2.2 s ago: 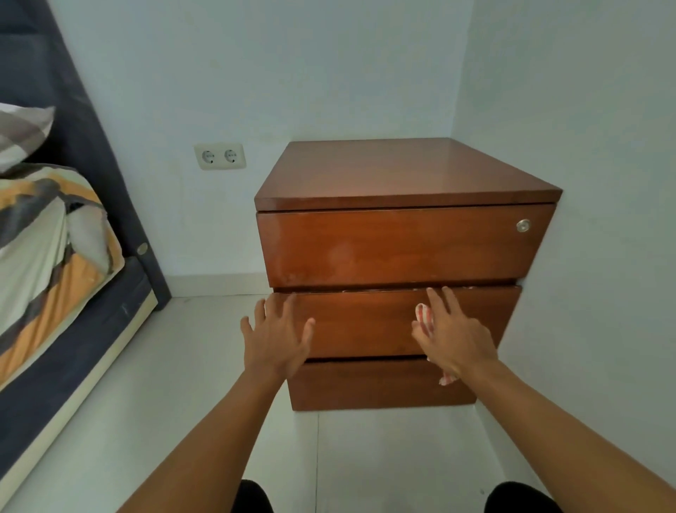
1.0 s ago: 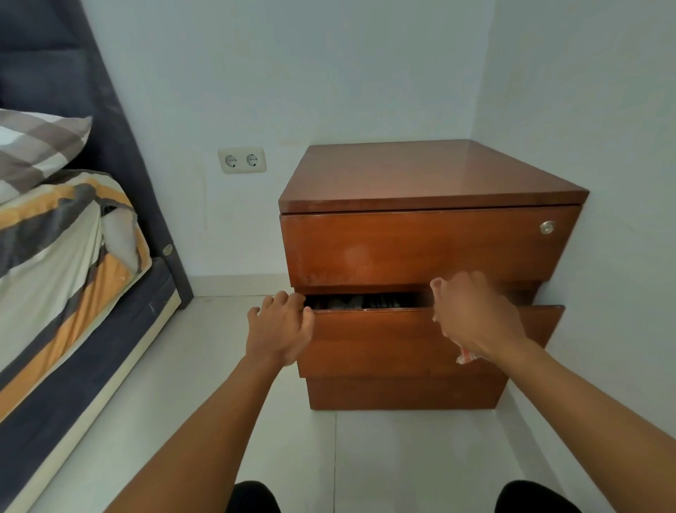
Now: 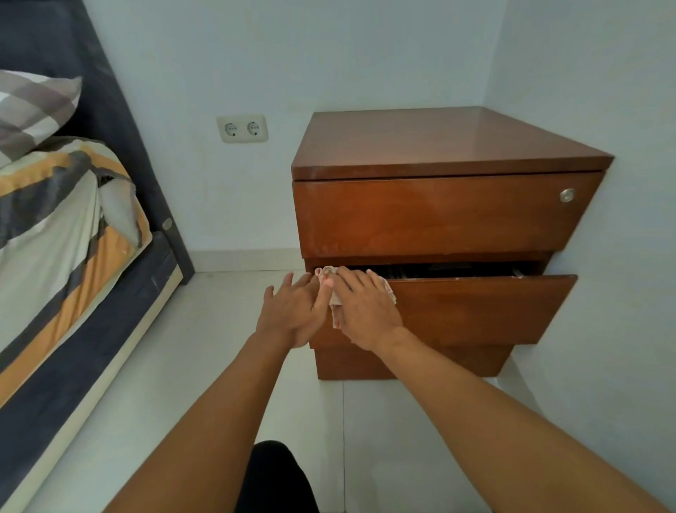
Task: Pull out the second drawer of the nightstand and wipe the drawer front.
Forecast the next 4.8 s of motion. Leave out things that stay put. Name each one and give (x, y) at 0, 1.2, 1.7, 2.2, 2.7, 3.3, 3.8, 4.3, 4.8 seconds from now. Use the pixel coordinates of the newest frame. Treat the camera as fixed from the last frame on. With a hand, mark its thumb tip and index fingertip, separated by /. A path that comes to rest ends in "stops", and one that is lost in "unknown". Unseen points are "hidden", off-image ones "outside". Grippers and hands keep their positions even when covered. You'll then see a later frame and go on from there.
orange and white striped rag: (338, 288) (523, 282) (543, 280) (436, 275) (423, 286) (520, 274) (390, 293) (500, 292) (392, 305)
brown wooden drawer: (435, 311) (430, 312) (428, 312) (423, 317) (424, 313) (422, 306) (429, 304) stops
left hand: (329, 280)/(325, 269) (378, 279)/(372, 271) (379, 284)/(372, 270) (356, 300)/(341, 273) (357, 296)/(342, 269) (359, 292)/(343, 264) (360, 295)/(343, 268) (364, 296)/(344, 265) (366, 298)/(343, 266)
right hand: (334, 306)/(329, 272) (538, 301)/(533, 271) (559, 322)/(547, 269) (444, 305)/(454, 253) (439, 314)/(437, 269) (533, 295)/(533, 260) (366, 315)/(379, 283) (486, 301)/(521, 279) (383, 328)/(382, 298)

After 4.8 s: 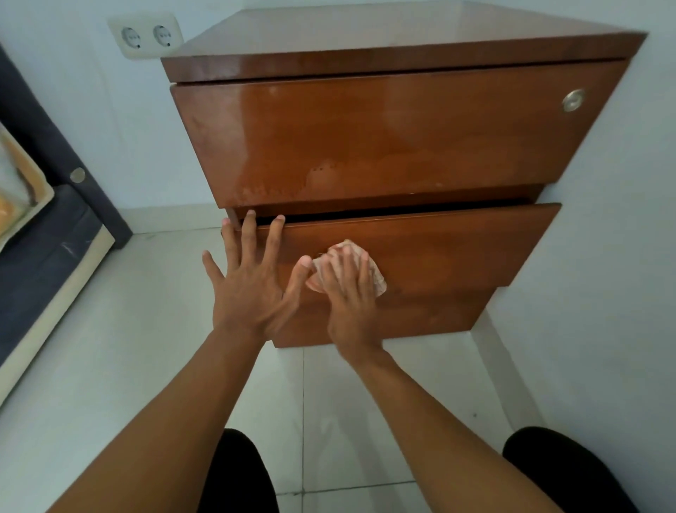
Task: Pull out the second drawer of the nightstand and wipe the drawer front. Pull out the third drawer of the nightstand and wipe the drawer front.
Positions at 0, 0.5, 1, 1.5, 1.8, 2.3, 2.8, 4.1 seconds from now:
orange and white striped rag: (346, 262) (426, 266) (492, 257) (448, 285) (433, 278) (407, 310) (395, 319) (338, 287)
brown wooden drawer: (389, 317) (389, 317) (389, 317) (389, 317) (389, 317) (389, 317) (375, 320) (370, 335)
left hand: (305, 256)/(276, 215) (308, 253)/(277, 216) (311, 255)/(277, 215) (325, 297)/(297, 250) (318, 289)/(293, 245) (317, 316)/(296, 283) (302, 316)/(280, 292) (297, 326)/(275, 305)
right hand: (337, 290)/(333, 254) (389, 279)/(421, 247) (476, 272)/(506, 241) (445, 305)/(452, 243) (421, 287)/(444, 234) (404, 303)/(416, 273) (391, 314)/(404, 284) (351, 304)/(341, 267)

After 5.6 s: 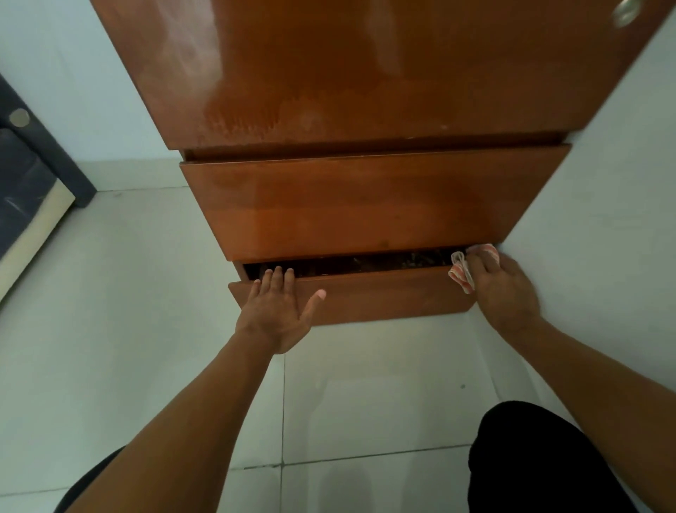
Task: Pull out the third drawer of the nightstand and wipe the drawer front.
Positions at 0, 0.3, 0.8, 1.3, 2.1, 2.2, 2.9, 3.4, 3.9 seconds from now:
orange and white striped rag: (465, 269) (471, 264) (466, 265) (382, 268) (371, 280) (392, 276) (315, 286) (419, 286) (437, 282)
brown wooden drawer: (361, 296) (360, 296) (362, 297) (361, 300) (358, 310) (358, 311) (363, 310) stops
left hand: (319, 293)/(289, 267) (322, 295)/(290, 267) (324, 297)/(291, 267) (311, 297)/(290, 267) (308, 311)/(289, 273) (306, 306)/(290, 270) (294, 310)/(288, 276) (302, 313)/(289, 276) (303, 315)/(286, 274)
right hand: (481, 285)/(479, 261) (495, 273)/(496, 270) (492, 289)/(491, 272) (401, 296)/(390, 248) (381, 291)/(387, 267) (402, 288)/(407, 265) (286, 317)/(305, 282) (407, 296)/(440, 271) (431, 306)/(455, 280)

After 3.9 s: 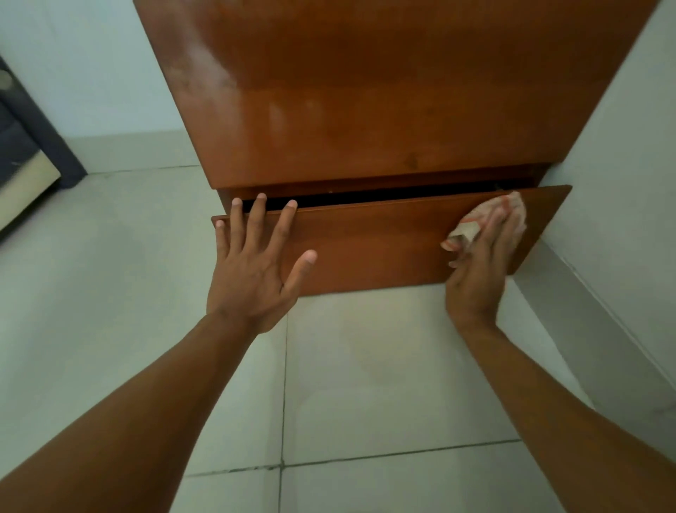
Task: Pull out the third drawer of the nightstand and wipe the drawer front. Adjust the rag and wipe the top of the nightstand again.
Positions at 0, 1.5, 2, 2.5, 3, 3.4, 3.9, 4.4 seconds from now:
orange and white striped rag: (482, 220) (439, 265) (431, 255) hidden hidden hidden hidden outside
brown wooden drawer: (387, 244) (387, 248) (380, 230) outside stops
left hand: (309, 250)/(288, 203) (308, 277)/(281, 227) (314, 256)/(283, 208) unknown
right hand: (474, 255)/(507, 212) (430, 279)/(457, 208) (420, 261)/(449, 187) unknown

